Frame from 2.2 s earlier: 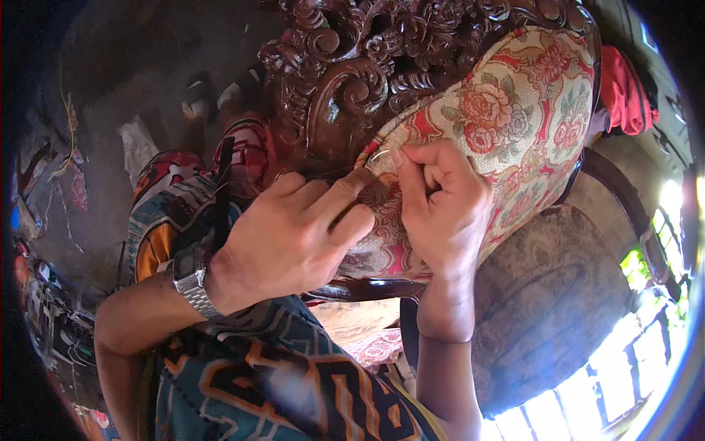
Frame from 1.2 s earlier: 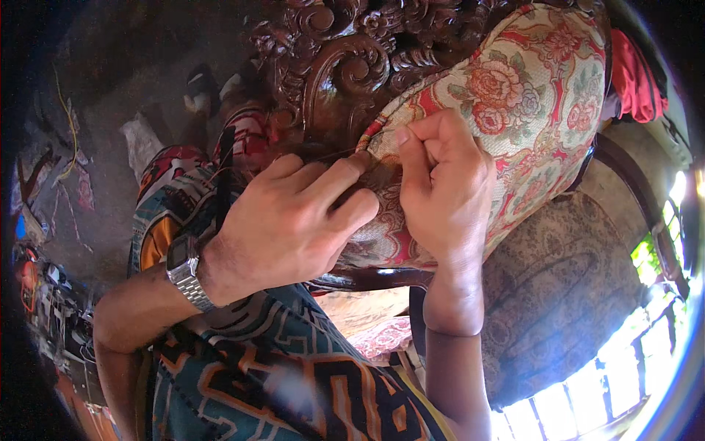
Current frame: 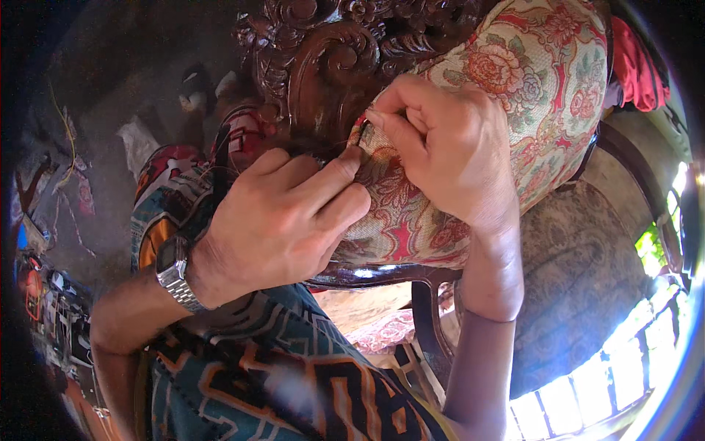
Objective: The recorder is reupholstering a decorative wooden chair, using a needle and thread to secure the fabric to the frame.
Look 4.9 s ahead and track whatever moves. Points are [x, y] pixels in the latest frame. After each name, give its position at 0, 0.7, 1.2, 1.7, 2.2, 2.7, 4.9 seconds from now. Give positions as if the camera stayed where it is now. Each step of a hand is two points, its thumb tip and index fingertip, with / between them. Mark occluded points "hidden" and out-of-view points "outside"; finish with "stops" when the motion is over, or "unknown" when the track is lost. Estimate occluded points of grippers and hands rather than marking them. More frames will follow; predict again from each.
curved metal needle: [362, 128] [361, 131] [364, 123] [369, 115] [360, 123] [362, 129] hidden
left hand: [336, 213]/[335, 205] [324, 225]/[326, 215] unknown
right hand: [382, 112]/[397, 118] [370, 116]/[383, 112] [387, 124]/[389, 111] [381, 111]/[402, 122] [377, 111]/[394, 110] [376, 141]/[389, 123] [359, 142]/[374, 138]

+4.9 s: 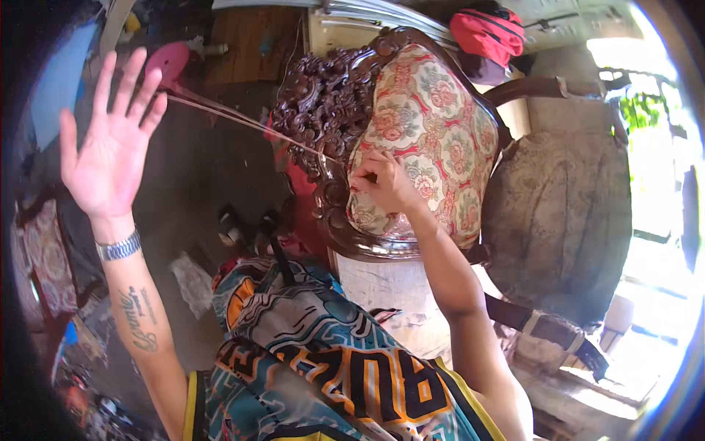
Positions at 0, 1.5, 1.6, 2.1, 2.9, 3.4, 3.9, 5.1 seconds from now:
curved metal needle: hidden [384, 241] [376, 239] hidden hidden hidden hidden [356, 159]
thin tan thread: [259, 127] [346, 225] [340, 217] [321, 193] [323, 195] [337, 188] [368, 195] [351, 185]
left hand: [65, 115]/[127, 55] [334, 244]/[342, 229] [325, 240]/[331, 228] [298, 227]/[301, 206] [325, 203]/[334, 180] [319, 210]/[335, 181] [357, 236]/[373, 198] [373, 243]/[392, 211]
right hand: [352, 184]/[359, 181] [375, 249]/[380, 249] [369, 248]/[373, 246] [392, 228]/[387, 235] [362, 194]/[355, 182] [366, 201]/[355, 172] [369, 190]/[362, 175] [364, 153]/[369, 151]

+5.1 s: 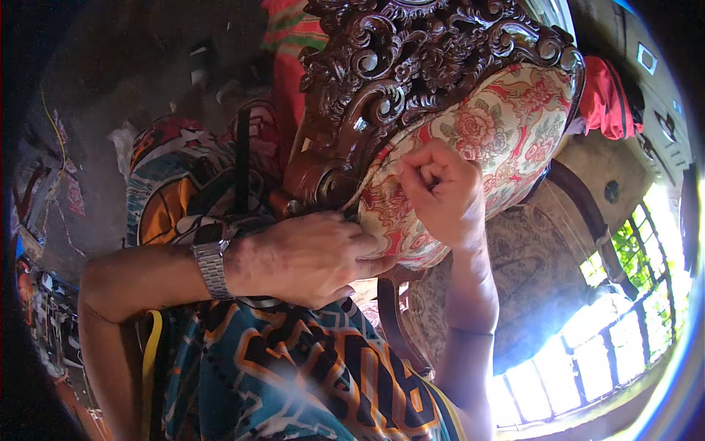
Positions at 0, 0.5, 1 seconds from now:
right hand: [404, 164]/[414, 170] [404, 161]/[409, 165] [403, 161]/[403, 161]

